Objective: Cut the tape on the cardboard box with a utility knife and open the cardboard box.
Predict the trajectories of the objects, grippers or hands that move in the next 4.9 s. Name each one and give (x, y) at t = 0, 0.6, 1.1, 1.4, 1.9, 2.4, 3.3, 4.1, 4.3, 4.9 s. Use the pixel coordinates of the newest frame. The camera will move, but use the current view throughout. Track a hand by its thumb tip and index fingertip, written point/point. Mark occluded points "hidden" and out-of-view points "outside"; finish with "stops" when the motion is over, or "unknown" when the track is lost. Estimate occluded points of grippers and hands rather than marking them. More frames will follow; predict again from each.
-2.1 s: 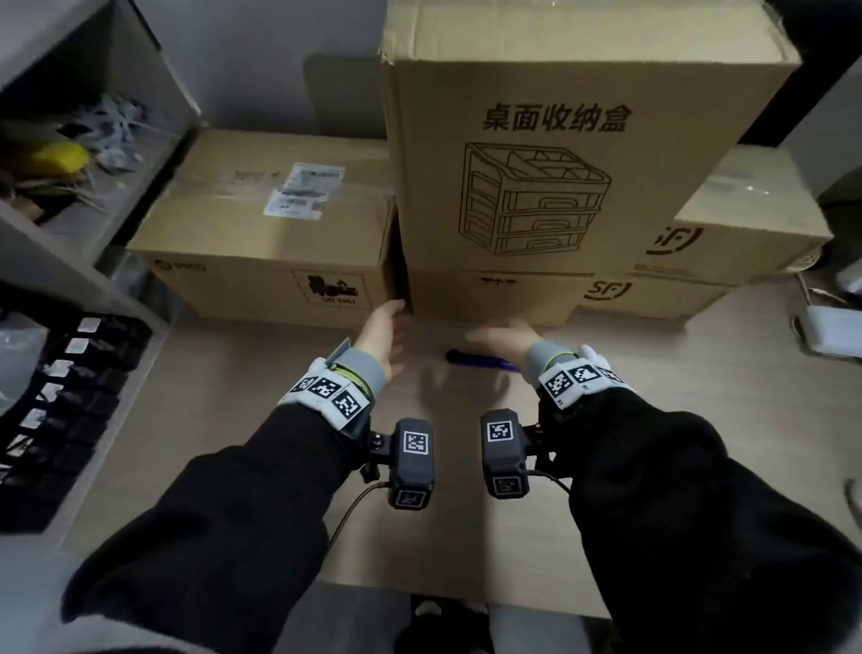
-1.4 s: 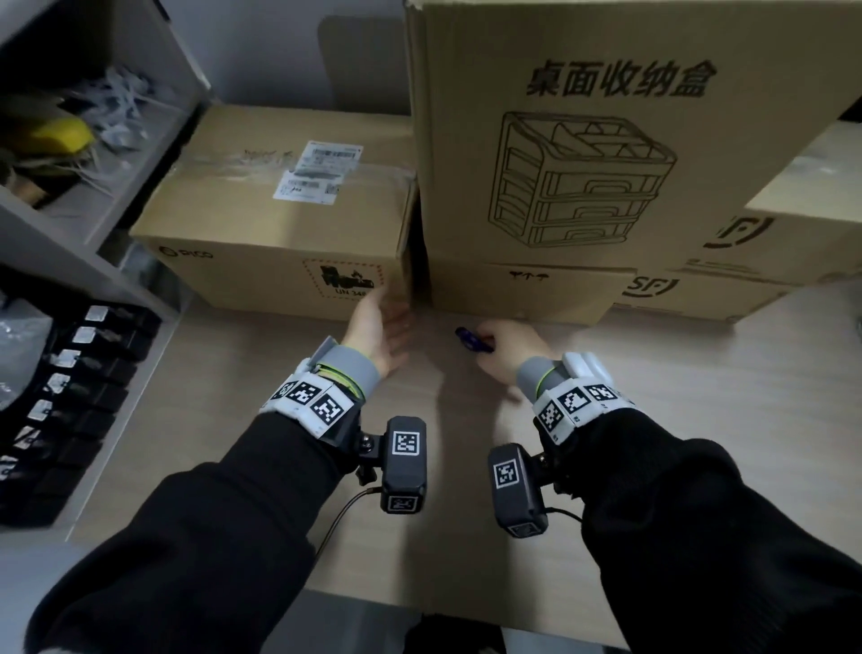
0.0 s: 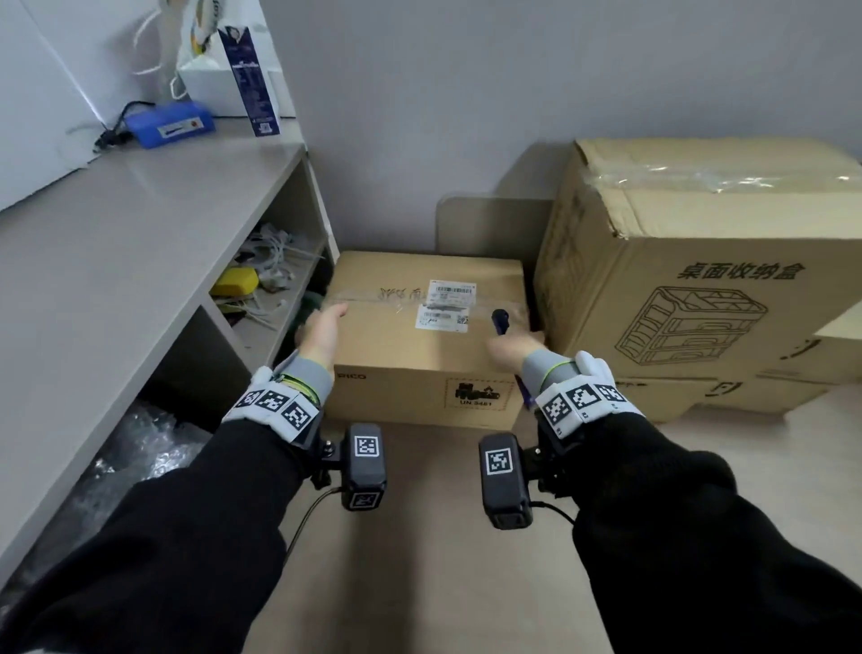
blue utility knife: (504, 328) (533, 399) (598, 476) (646, 517) (657, 475) (662, 477) (663, 419) (645, 427) (644, 440) (649, 442)
cardboard box with white shipping label: (420, 337) (433, 407) (455, 516) (450, 513) (429, 500) stops
left hand: (348, 296)/(344, 310) (331, 376)/(338, 373) unknown
right hand: (493, 347)/(501, 340) (517, 422)/(533, 418) (575, 502)/(587, 506) (604, 488)/(609, 521) (630, 446)/(633, 455) (632, 460)/(615, 459) (647, 394)/(643, 427) (644, 445)/(634, 445) (647, 449)/(637, 455) (646, 437)/(640, 443)

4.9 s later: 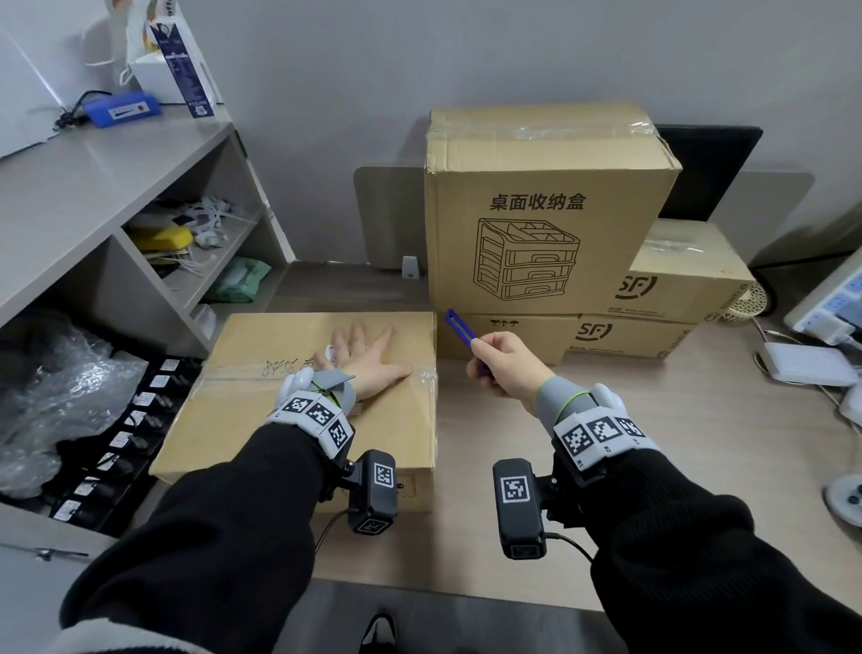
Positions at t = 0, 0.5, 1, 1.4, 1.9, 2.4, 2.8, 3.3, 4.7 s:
blue utility knife: (473, 344) (464, 351) (464, 349) (484, 362) (478, 385) (472, 371) (477, 384) (481, 396) (425, 358)
cardboard box with white shipping label: (307, 403) (307, 403) (307, 403) (307, 403) (307, 403) (307, 403) (307, 403) (307, 403) (321, 428)
left hand: (409, 369)/(389, 326) (408, 369)/(390, 326) (409, 369)/(389, 326) (405, 370)/(390, 327) (406, 370)/(389, 326) (408, 368)/(389, 327) (409, 369)/(389, 327) (408, 371)/(389, 329) (357, 374)/(348, 363)
right hand: (474, 342)/(471, 349) (469, 367)/(455, 360) (464, 338)/(460, 362) (487, 360)/(486, 373) (478, 377)/(454, 367) (487, 371)/(458, 358) (484, 381)/(456, 366) (484, 393)/(455, 379) (415, 357)/(414, 367)

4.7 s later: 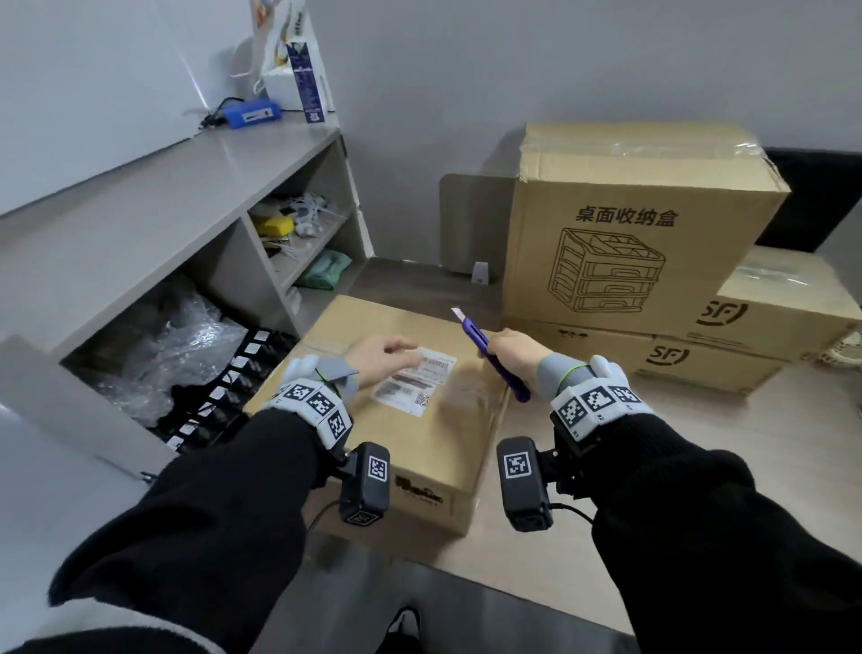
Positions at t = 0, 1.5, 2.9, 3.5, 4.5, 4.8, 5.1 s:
blue utility knife: (492, 356) (543, 394) (554, 407) (561, 408) (570, 419) (566, 420) (573, 431)
cardboard box with white shipping label: (388, 407) (427, 456) (411, 443) stops
left hand: (426, 362)/(417, 352) (428, 358)/(352, 341) (493, 349)/(459, 330) stops
right hand: (483, 354)/(481, 363) (545, 392)/(535, 396) (544, 395)/(529, 402) (551, 400)/(539, 416) (551, 411)/(546, 426) (546, 417)/(542, 430) (552, 428)/(549, 444)

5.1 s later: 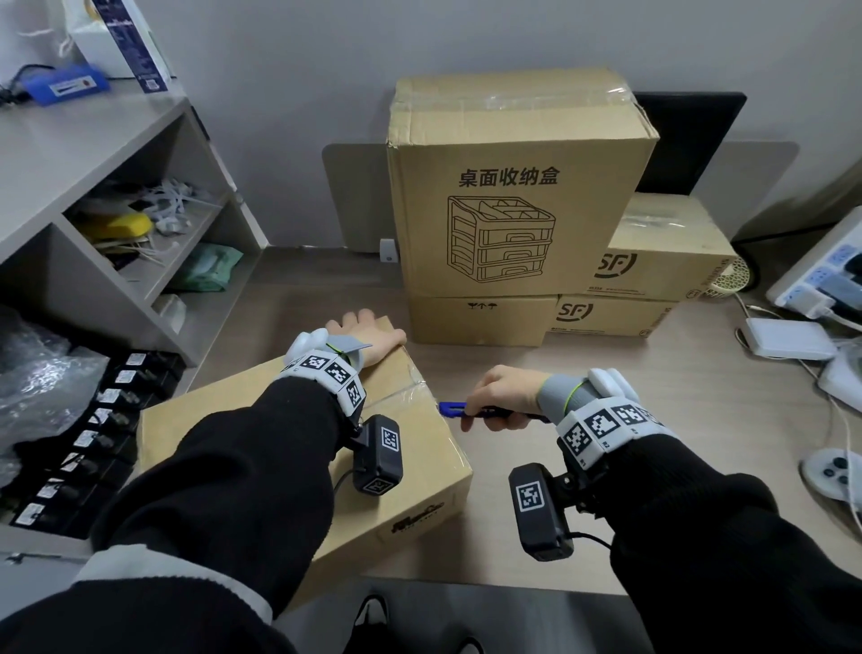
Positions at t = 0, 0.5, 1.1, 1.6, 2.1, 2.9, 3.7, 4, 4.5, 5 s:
blue utility knife: (488, 411) (462, 359) (341, 361) (360, 357) (318, 363) (299, 365) (314, 367) (314, 367) (325, 369) (358, 375)
cardboard box with white shipping label: (314, 453) (325, 459) (306, 457) (386, 414) (394, 411) stops
left hand: (401, 337)/(366, 321) (386, 354)/(352, 324) (233, 403)/(214, 380) (325, 343)/(301, 302) (324, 328)/(316, 302) stops
right hand: (467, 411)/(465, 429) (449, 348)/(446, 360) (329, 359)/(321, 375) (357, 361)/(349, 368) (307, 361)/(312, 374) (290, 359)/(299, 373) (297, 360)/(315, 378) (300, 363)/(321, 375) (310, 369)/(330, 384) (336, 375)/(368, 379)

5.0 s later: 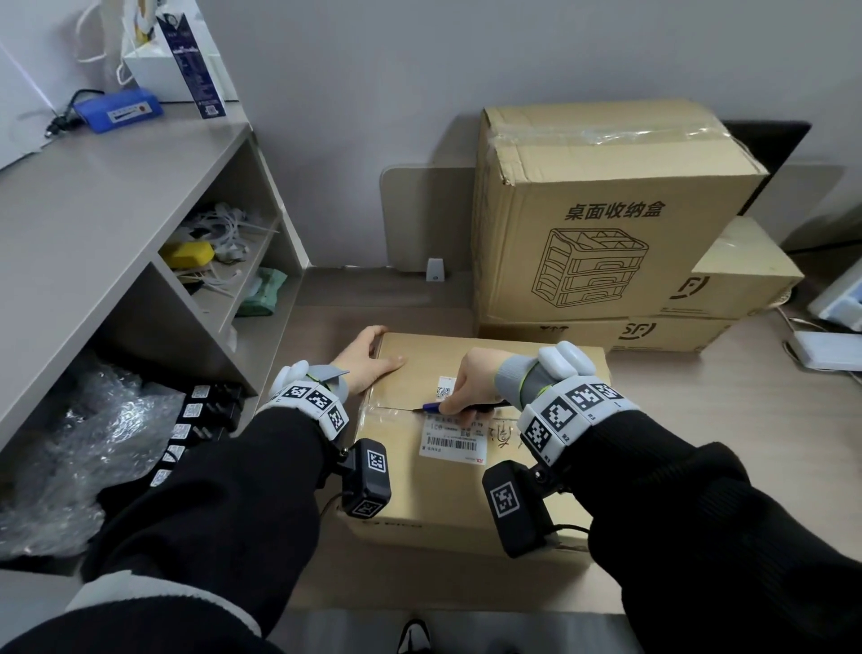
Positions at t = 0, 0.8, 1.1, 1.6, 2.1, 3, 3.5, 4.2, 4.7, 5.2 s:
blue utility knife: (458, 407) (499, 412) (509, 415) (570, 419) (618, 420) (689, 425) (621, 417) (610, 421) (655, 420) (632, 418)
left hand: (403, 360)/(384, 329) (428, 364)/(431, 327) (450, 378)/(449, 342) (489, 384)/(493, 348) (511, 387)/(500, 348) stops
right hand: (440, 409)/(465, 410) (485, 414)/(504, 425) (497, 416)/(518, 428) (552, 423)/(569, 434) (599, 423)/(616, 434) (668, 427)/(681, 441) (612, 415)/(624, 432) (598, 421)/(610, 437) (640, 419)/(655, 433) (622, 414)/(634, 432)

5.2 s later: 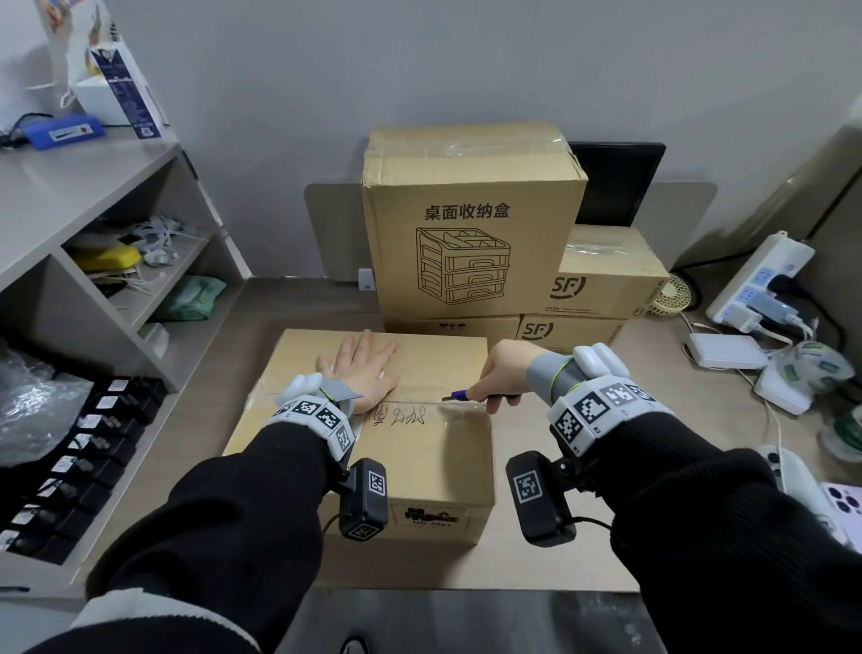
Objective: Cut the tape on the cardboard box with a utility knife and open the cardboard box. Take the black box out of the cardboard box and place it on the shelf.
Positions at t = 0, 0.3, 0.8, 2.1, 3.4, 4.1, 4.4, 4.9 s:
blue utility knife: (485, 395) (484, 399) (496, 397) (451, 351) (323, 392) (366, 341) (466, 350) (478, 363)
cardboard box with white shipping label: (369, 426) (369, 426) (369, 426) (341, 407) (320, 427) (332, 406) (337, 393) (338, 396)
left hand: (393, 373)/(392, 341) (393, 373)/(392, 341) (393, 374)/(392, 341) (353, 404)/(330, 363) (294, 501)/(299, 441) (300, 484)/(264, 396) (271, 435)/(187, 365) (291, 485)/(248, 441)
right hand: (476, 391)/(487, 408) (479, 398)/(492, 411) (482, 398)/(499, 408) (441, 370)/(442, 366) (318, 408)/(335, 389) (363, 378)/(379, 370) (465, 390)/(484, 381) (492, 381)/(496, 396)

